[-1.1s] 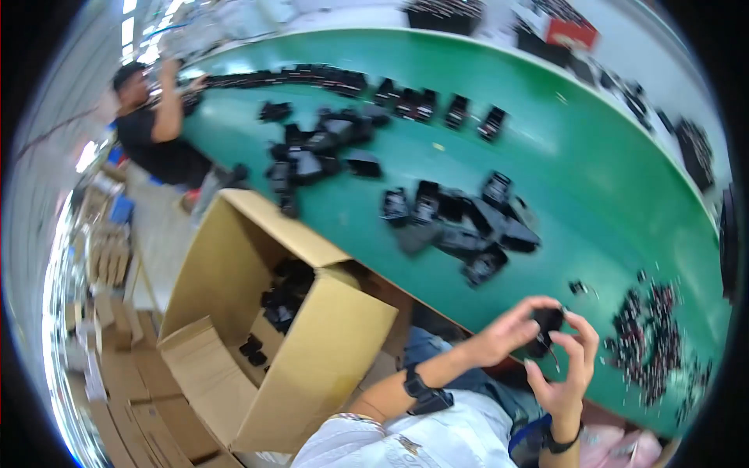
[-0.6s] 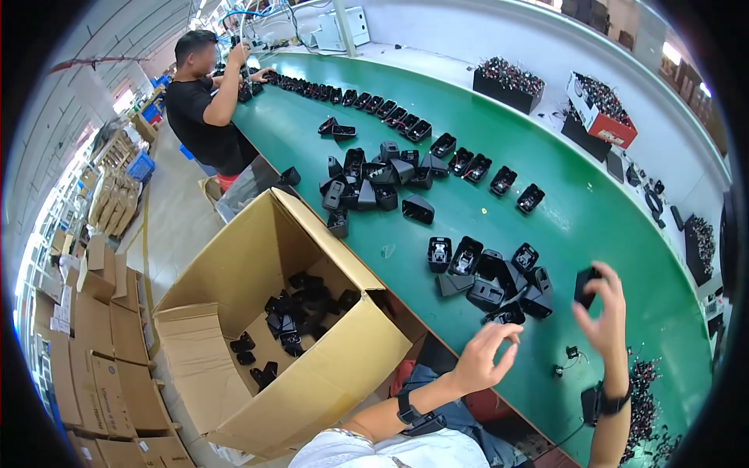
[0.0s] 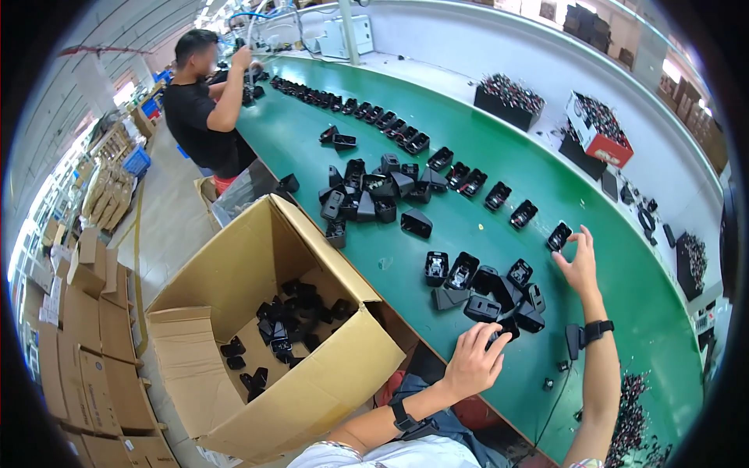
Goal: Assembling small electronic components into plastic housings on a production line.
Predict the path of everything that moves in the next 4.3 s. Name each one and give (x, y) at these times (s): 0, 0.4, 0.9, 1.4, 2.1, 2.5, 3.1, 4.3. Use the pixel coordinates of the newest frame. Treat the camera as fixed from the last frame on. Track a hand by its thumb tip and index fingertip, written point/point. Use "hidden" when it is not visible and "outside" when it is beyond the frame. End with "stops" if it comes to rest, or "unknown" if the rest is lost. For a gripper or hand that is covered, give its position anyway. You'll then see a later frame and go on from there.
black plastic housing: (503, 332) (503, 345) (505, 361) (516, 380) (517, 380) (521, 387) (525, 388) (534, 379)
small black component with red wire: (548, 384) (548, 384) (538, 377) (541, 390) (542, 393) (523, 399) (519, 395) (524, 384)
left hand: (499, 357)/(508, 333) (502, 364)/(505, 350) (507, 392)/(508, 343) (502, 398)/(525, 354) (499, 400)/(525, 354) (500, 407)/(530, 364) (502, 406)/(537, 365) (510, 401)/(532, 356)
right hand: (560, 255)/(576, 243) (559, 399)/(578, 375) (539, 390)/(550, 381) (532, 396)/(542, 388) (539, 402)/(544, 398) (516, 409)/(524, 404) (513, 407)/(519, 402) (515, 407)/(538, 376)

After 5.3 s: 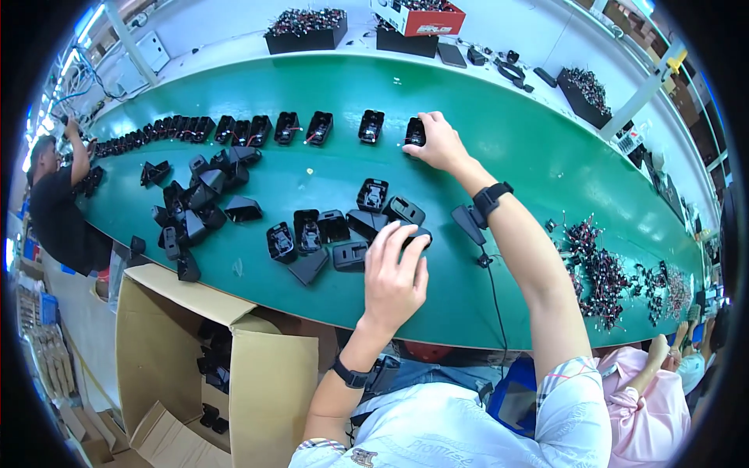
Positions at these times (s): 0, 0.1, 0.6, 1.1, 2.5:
black plastic housing: (415, 132) (408, 129) (399, 131) stops
black plastic housing: (415, 238) (418, 236) (420, 252) (432, 280) (459, 319)
small black component with red wire: (483, 260) (483, 260) (483, 260) (485, 271) (478, 327)
left hand: (419, 260)/(423, 239) (425, 259)/(429, 237) (423, 264)/(428, 240) (442, 278)/(433, 247) (454, 343)/(462, 284)
right hand: (406, 149)/(421, 114) (399, 147)/(413, 112) (473, 204)/(475, 180) (483, 280)/(485, 264) (481, 334)/(485, 328)

